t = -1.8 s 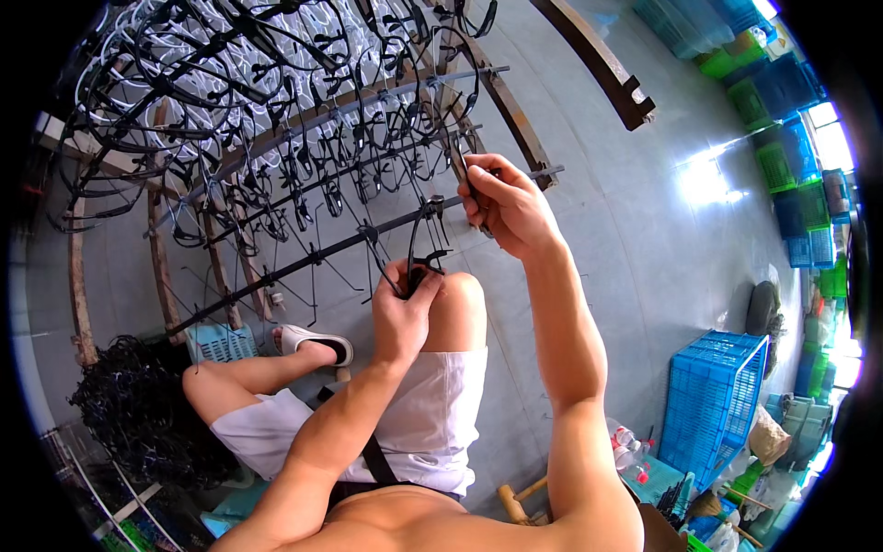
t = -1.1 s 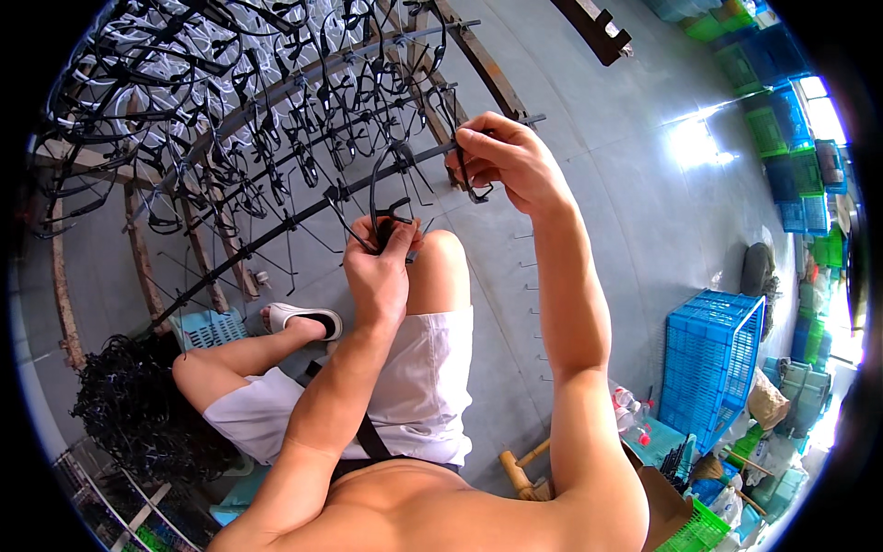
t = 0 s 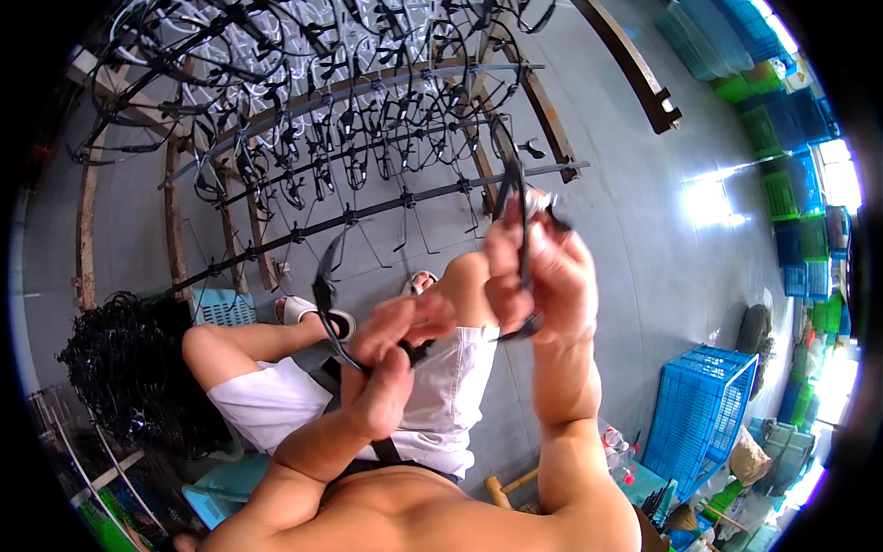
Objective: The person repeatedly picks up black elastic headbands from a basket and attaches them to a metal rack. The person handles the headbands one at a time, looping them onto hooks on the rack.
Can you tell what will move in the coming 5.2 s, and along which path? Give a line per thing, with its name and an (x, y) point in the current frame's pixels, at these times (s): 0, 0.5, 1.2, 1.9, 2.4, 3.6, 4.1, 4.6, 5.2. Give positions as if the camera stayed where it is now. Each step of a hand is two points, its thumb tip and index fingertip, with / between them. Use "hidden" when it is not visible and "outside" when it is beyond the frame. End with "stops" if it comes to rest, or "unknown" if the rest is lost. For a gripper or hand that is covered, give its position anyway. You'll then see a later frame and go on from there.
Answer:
black curved plastic frame: (521, 235) (442, 330) (457, 341) (451, 184) (452, 182) (447, 174) stops
black curved plastic frame: (335, 324) (396, 297) (352, 305) (362, 272) hidden (379, 307) (383, 147) (388, 205) (392, 203)
left hand: (397, 356)/(403, 291) (381, 227)/(452, 256) (323, 287)/(378, 301) (411, 256)/(407, 257) unknown
right hand: (546, 231)/(515, 207) (451, 382)/(419, 396) (471, 364)/(461, 337) (447, 156)/(449, 163) (452, 158)/(453, 166) (404, 268)/(415, 234) (447, 181)/(427, 159) (384, 173)/(387, 174) (393, 182)/(395, 180)

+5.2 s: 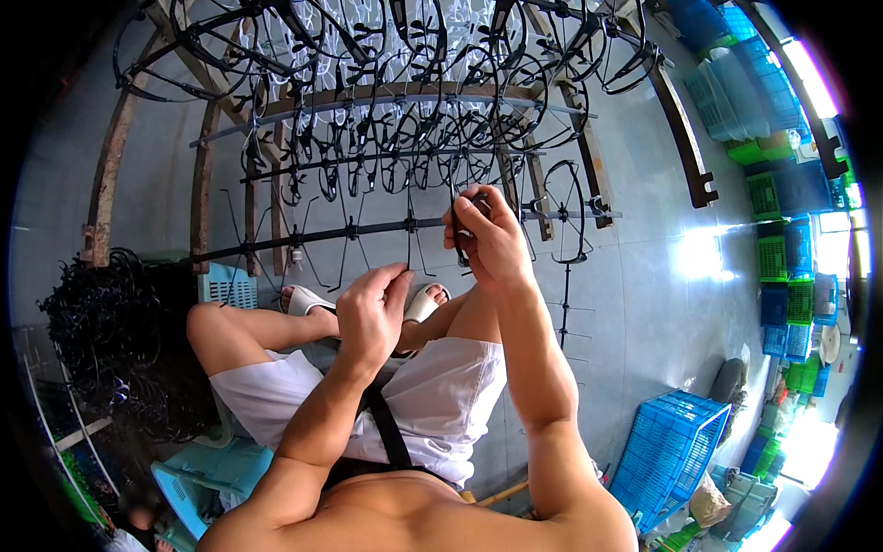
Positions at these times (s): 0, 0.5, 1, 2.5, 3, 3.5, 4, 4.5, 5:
black curved plastic frame: (457, 221) (455, 236) (480, 208) (458, 194) (417, 214) (401, 199) (403, 226) (391, 227) (395, 223)
black curved plastic frame: hidden hidden hidden (116, 384) (172, 427) (304, 327) stops
black curved plastic frame: hidden hidden hidden (119, 388) (172, 435) (304, 371) (300, 369) stops
left hand: (405, 274)/(398, 267) (406, 263)/(400, 259) (386, 311)/(376, 288) (123, 385)/(113, 383) (197, 430)/(176, 396) (348, 285)/(341, 273) (350, 283)/(344, 282) stops
right hand: (463, 201)/(463, 199) (460, 218)/(462, 219) (466, 214)/(475, 202) (505, 196)/(474, 179) (426, 219)/(401, 209) (405, 183)/(397, 176) (402, 197)/(392, 196) (389, 186)/(381, 190) (392, 188)/(387, 189)

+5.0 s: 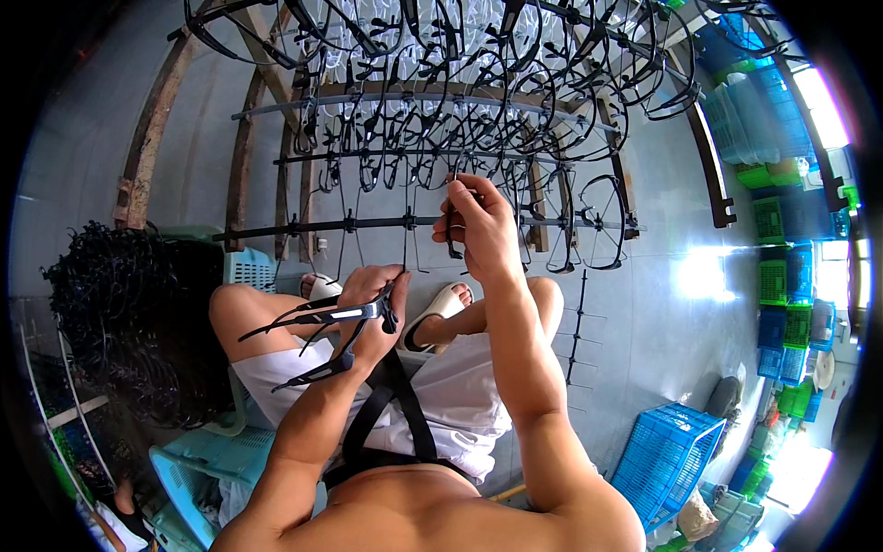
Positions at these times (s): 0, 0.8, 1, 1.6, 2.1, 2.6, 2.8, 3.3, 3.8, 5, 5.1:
black curved plastic frame: (451, 218) (453, 233) (458, 236) (470, 225) stops
black curved plastic frame: (348, 312) (341, 290) (345, 294) (334, 313) (357, 322) (371, 419) (390, 413) (388, 230) (392, 220) (389, 243) (390, 244)
black curved plastic frame: (341, 357) (342, 344) (345, 347) (316, 336) (296, 343) (299, 414) (264, 411) (361, 343) (363, 348) (372, 331) (371, 332)
left hand: (405, 276)/(400, 275) (404, 260)/(396, 259) (405, 263)/(397, 263) (400, 340)/(372, 277) (376, 391)/(363, 354) (337, 469)/(340, 463) (325, 424)/(333, 416) (344, 292)/(335, 270) (341, 284)/(338, 274) (339, 273)/(336, 265) (339, 273)/(336, 265)
right hand: (457, 184)/(448, 184) (461, 199)/(449, 205) (467, 200)/(455, 206) (365, 341)/(362, 316) (363, 346)/(350, 324) (381, 437)/(358, 397) (397, 434)/(387, 426) (404, 193)/(398, 197) (396, 190)/(394, 183) (397, 209)/(397, 212) (398, 208)/(398, 211)

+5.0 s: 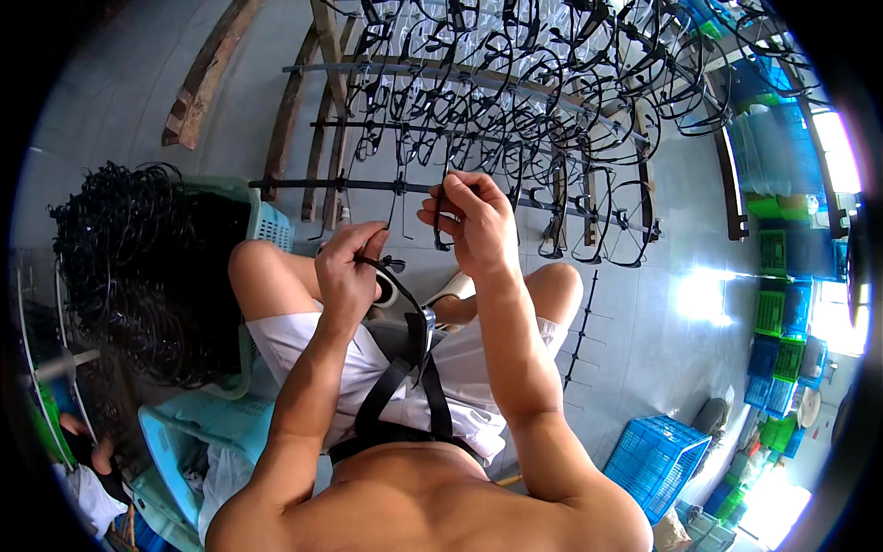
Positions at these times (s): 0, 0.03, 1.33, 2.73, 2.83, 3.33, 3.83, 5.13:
black curved plastic frame: (440, 210) (441, 210) (390, 184) stops
black curved plastic frame: (407, 297) (406, 297) (380, 192) (376, 207) (376, 214) (377, 201) (347, 191) (347, 191)
left hand: (382, 235)/(381, 225) (382, 234)/(381, 226) (332, 242)/(325, 232) (327, 233)/(324, 223) (328, 227)/(325, 216) (328, 232)/(325, 223) (218, 264)/(210, 255) (222, 356)/(214, 352)
right hand: (454, 177)/(451, 181) (454, 177)/(452, 180) (391, 154)/(389, 164) (387, 178)/(384, 187) (388, 183)/(386, 188) (389, 163)/(382, 173) (339, 268)/(339, 238) (241, 339)/(241, 314)

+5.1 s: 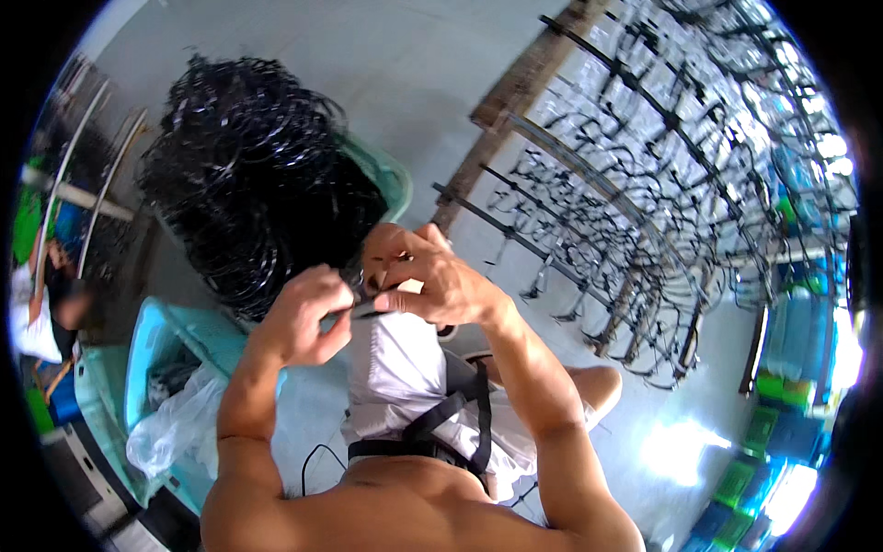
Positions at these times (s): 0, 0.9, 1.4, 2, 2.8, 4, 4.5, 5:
black curved plastic frame: (362, 290) (495, 225) (505, 229) (499, 234) (490, 239) (483, 245) (483, 245) hidden
black curved plastic frame: (342, 297) (373, 303) (433, 230) (439, 233) (428, 236) (488, 382) (583, 339) (733, 419)
left hand: (344, 315)/(343, 308) (378, 285)/(385, 255) (472, 276)/(475, 252) (479, 270)/(479, 256) (469, 270)/(470, 257) (454, 412)/(454, 399) (375, 256)/(373, 242) (342, 235)/(336, 231)
right hand: (384, 312)/(387, 289) (518, 199)/(513, 201) (520, 209)/(514, 212) (517, 216)/(515, 218) (510, 222)/(506, 225) (509, 344)/(512, 332) (600, 353)/(576, 342) (723, 458)/(724, 439)

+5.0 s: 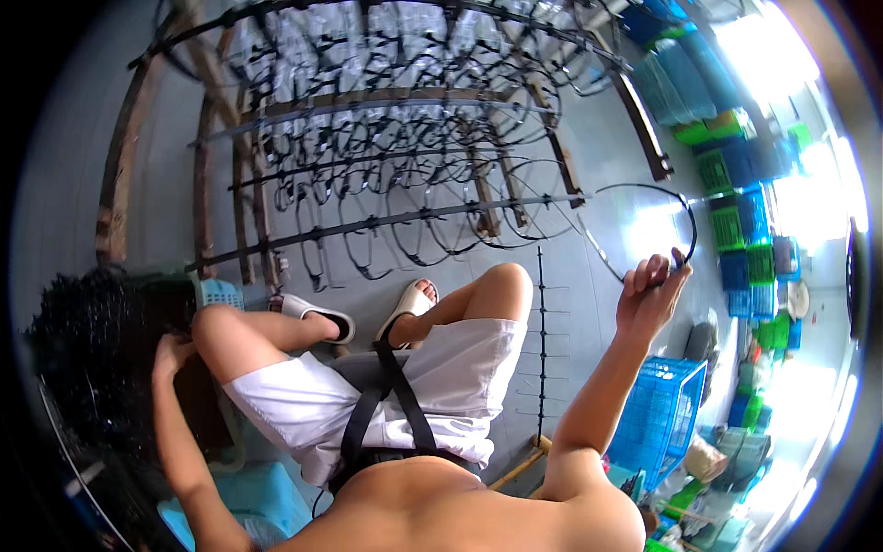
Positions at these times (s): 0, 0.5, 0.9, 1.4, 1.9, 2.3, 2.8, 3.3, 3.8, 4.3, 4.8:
black curved plastic frame: (669, 221) (595, 196) (575, 180) (559, 179) (567, 184) (574, 191) (575, 196) (575, 196) (576, 198) (566, 199) (567, 194)
black curved plastic frame: hidden (147, 385) (215, 394) (243, 361) (243, 365) (223, 341) (219, 335) (218, 335) (220, 334) (248, 356) (260, 352)
left hand: (195, 345)/(192, 344) (109, 353)/(117, 341) (170, 402)/(122, 350) (261, 304)/(253, 291) (253, 314)/(247, 308) (225, 291)/(225, 275) (226, 290)/(223, 280) (226, 292)/(224, 280) (229, 293)/(226, 280) (251, 317)/(251, 308) (262, 320)/(252, 299)
right hand: (689, 270)/(675, 249) (609, 205)/(596, 202) (591, 188)/(576, 183) (576, 181)/(559, 174) (582, 194)/(566, 181) (590, 215)/(572, 190) (574, 219)/(580, 202) (574, 220)/(580, 205) (566, 220)/(579, 207) (576, 161)/(568, 166) (564, 158)/(567, 177)

